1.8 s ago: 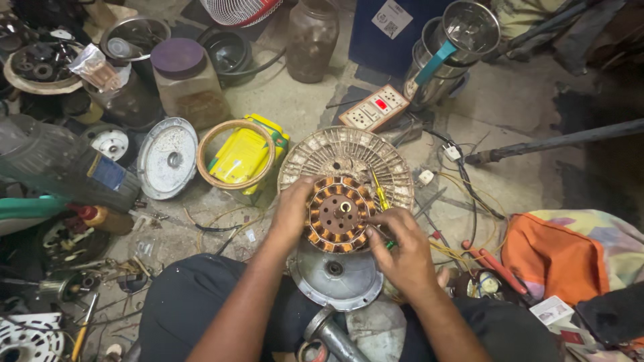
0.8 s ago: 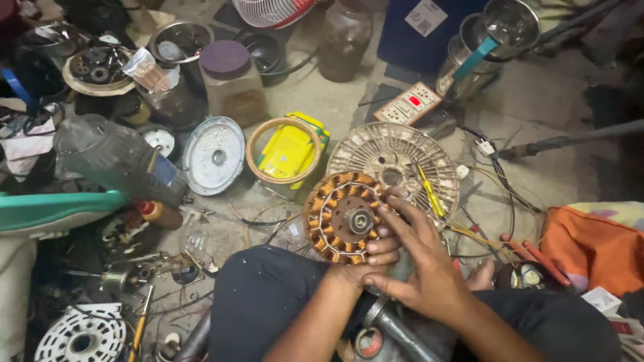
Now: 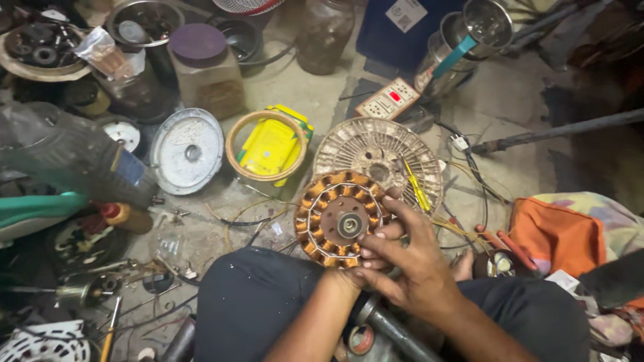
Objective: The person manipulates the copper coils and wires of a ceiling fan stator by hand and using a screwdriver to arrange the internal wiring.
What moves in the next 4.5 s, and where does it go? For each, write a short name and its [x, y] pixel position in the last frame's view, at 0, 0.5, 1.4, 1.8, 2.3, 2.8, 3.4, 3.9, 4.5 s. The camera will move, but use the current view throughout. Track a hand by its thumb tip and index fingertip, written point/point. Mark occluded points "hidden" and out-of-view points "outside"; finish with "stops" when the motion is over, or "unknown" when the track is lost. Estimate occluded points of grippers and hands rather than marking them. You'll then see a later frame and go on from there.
copper-wound fan stator: [343, 218] [345, 220] [366, 223] [384, 220] [380, 219] [375, 221] [385, 220] [389, 216] [366, 217]
left hand: [362, 188]/[383, 201] [364, 195]/[385, 203] [370, 201]/[391, 204] [368, 203]/[390, 217] [375, 217]/[392, 221] [362, 219]/[386, 225] [369, 195]/[394, 209] [364, 187]/[390, 194] [376, 208]/[404, 210]
right hand: [363, 276]/[366, 239] [363, 277]/[367, 243] [376, 251]/[388, 215] [399, 235]/[405, 205] [403, 243]/[414, 206] [391, 236]/[397, 207] [396, 238]/[399, 207] [408, 231]/[404, 207] [417, 237]/[420, 203]

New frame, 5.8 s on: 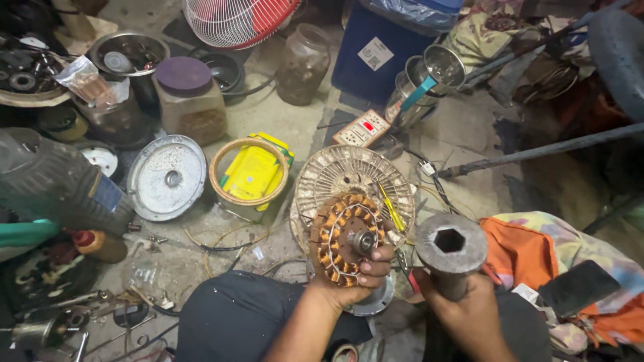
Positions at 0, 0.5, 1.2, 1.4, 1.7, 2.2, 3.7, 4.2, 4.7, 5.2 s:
copper-wound fan stator: [347, 239] [343, 241] [328, 236] [343, 245] [329, 241] [346, 243] [355, 252] [388, 271] [466, 313] [545, 274]
flanged steel pipe: [452, 266] [419, 269] [405, 267] [490, 261] [432, 264] [515, 256] hidden hidden hidden hidden
left hand: [356, 233]/[386, 233] [351, 232]/[372, 238] [344, 228]/[360, 231] [349, 238]/[379, 240] [339, 231]/[362, 229] [351, 236]/[381, 238] [353, 241]/[370, 250] [366, 234]/[372, 238] [353, 265]/[349, 254] [327, 246]/[321, 231]
right hand: [418, 285]/[423, 280] [418, 287]/[426, 265] [413, 292]/[420, 255] [447, 280]/[455, 257] [422, 289]/[428, 258] [454, 265]/[471, 261] [374, 273]/[376, 245] [420, 263]/[404, 249] [512, 294]/[473, 280] [629, 267]/[558, 240]

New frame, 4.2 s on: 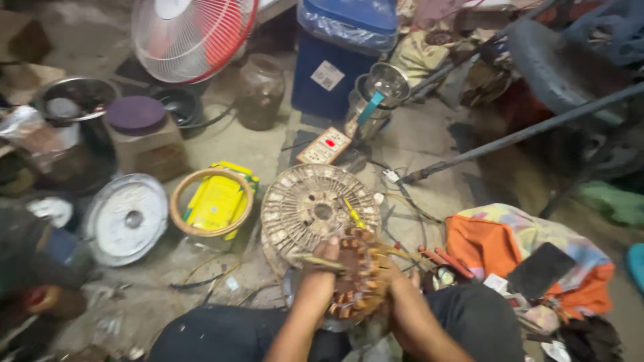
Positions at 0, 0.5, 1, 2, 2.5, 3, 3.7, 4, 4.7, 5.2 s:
copper-wound fan stator: [358, 274] [439, 306] [501, 257] [410, 226] [351, 231] [352, 227] [352, 234] [352, 237] [360, 236] [360, 236]
deep silver fan housing cover: [324, 297] [324, 297] [324, 297] [233, 295] [153, 308] [181, 308] stops
left hand: [333, 240]/[342, 244] [319, 272]/[317, 262] [295, 258]/[290, 244] [162, 309]/[144, 288] [131, 337]/[110, 330] [139, 341]/[115, 346] [323, 257]/[311, 238] [323, 257]/[310, 234] [357, 269]/[345, 250] [360, 269]/[357, 264]
right hand: [387, 261]/[372, 250] [473, 279]/[438, 271] [563, 240]/[505, 223] [440, 214]/[410, 204] [373, 224]/[351, 219] [369, 223]/[345, 217] [379, 223]/[373, 217] [377, 232]/[375, 220] [377, 262]/[382, 253] [385, 252]/[383, 247]

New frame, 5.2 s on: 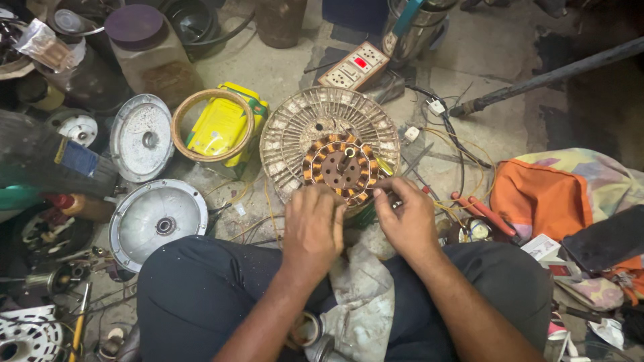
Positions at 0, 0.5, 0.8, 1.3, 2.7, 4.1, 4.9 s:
left hand: [340, 207]/[336, 201] [339, 209]/[333, 203] [336, 189]/[332, 179] [354, 184]/[351, 179] [346, 189]/[347, 179] [347, 184]/[343, 180] [284, 196]/[260, 170]
right hand: [378, 192]/[377, 186] [377, 191]/[377, 186] [376, 191]/[378, 188] [375, 192]/[377, 188] [383, 193]/[388, 193] [372, 201]/[370, 195] [443, 164]/[473, 141]

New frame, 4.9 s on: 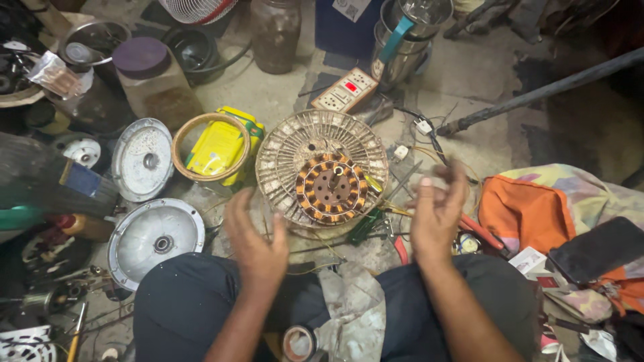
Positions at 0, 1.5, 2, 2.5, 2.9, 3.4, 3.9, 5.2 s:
thin yellow wire: [265, 231] [265, 231] [271, 221] [189, 204] [212, 228] [220, 229] [157, 241] [215, 263]
roll of black electrical tape: [299, 343] [299, 343] [299, 343] [299, 343] [299, 343] [299, 343] [299, 343] [243, 283]
left hand: [278, 215]/[255, 191] [219, 227]/[221, 216] [230, 216]/[229, 206] [174, 227]/[188, 203] [185, 233]/[200, 213] [198, 233]/[208, 213] [173, 245]/[177, 241] [233, 276]/[233, 255]
right hand: [427, 183]/[454, 161] [283, 277]/[288, 229] [297, 252]/[292, 226] [309, 247]/[303, 207] [269, 215]/[257, 214] [268, 217]/[261, 216] [266, 302]/[262, 295] [279, 291]/[264, 285]

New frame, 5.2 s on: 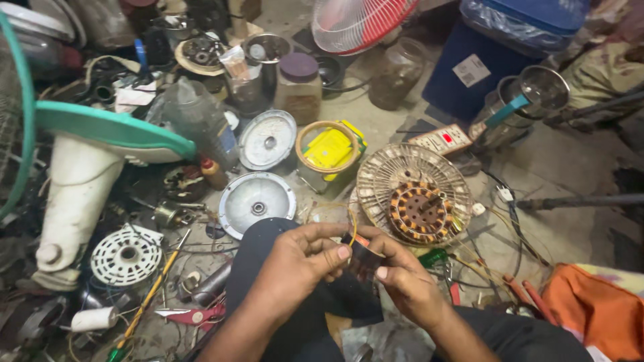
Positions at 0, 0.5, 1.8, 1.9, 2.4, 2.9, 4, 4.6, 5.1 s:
thin yellow wire: [353, 231] [337, 251] [322, 229] [323, 235] [334, 239] hidden [288, 313] [362, 221] [412, 238]
roll of black electrical tape: [364, 256] [324, 213] [308, 233] hidden hidden hidden hidden [346, 313] [346, 313]
left hand: [348, 251]/[349, 235] [321, 258]/[330, 242] [319, 244]/[310, 262] [320, 246]/[306, 256] [315, 251]/[312, 257] [230, 193]/[225, 199] [268, 260]/[254, 252] [273, 267]/[267, 257] [269, 209]/[270, 196]
right hand: [384, 276]/[368, 268] [391, 240]/[366, 218] [328, 254]/[323, 243] [325, 254]/[318, 254] [322, 253]/[305, 263] [336, 357]/[332, 348] [317, 319]/[313, 317] [361, 236]/[353, 238] [422, 247]/[401, 238]

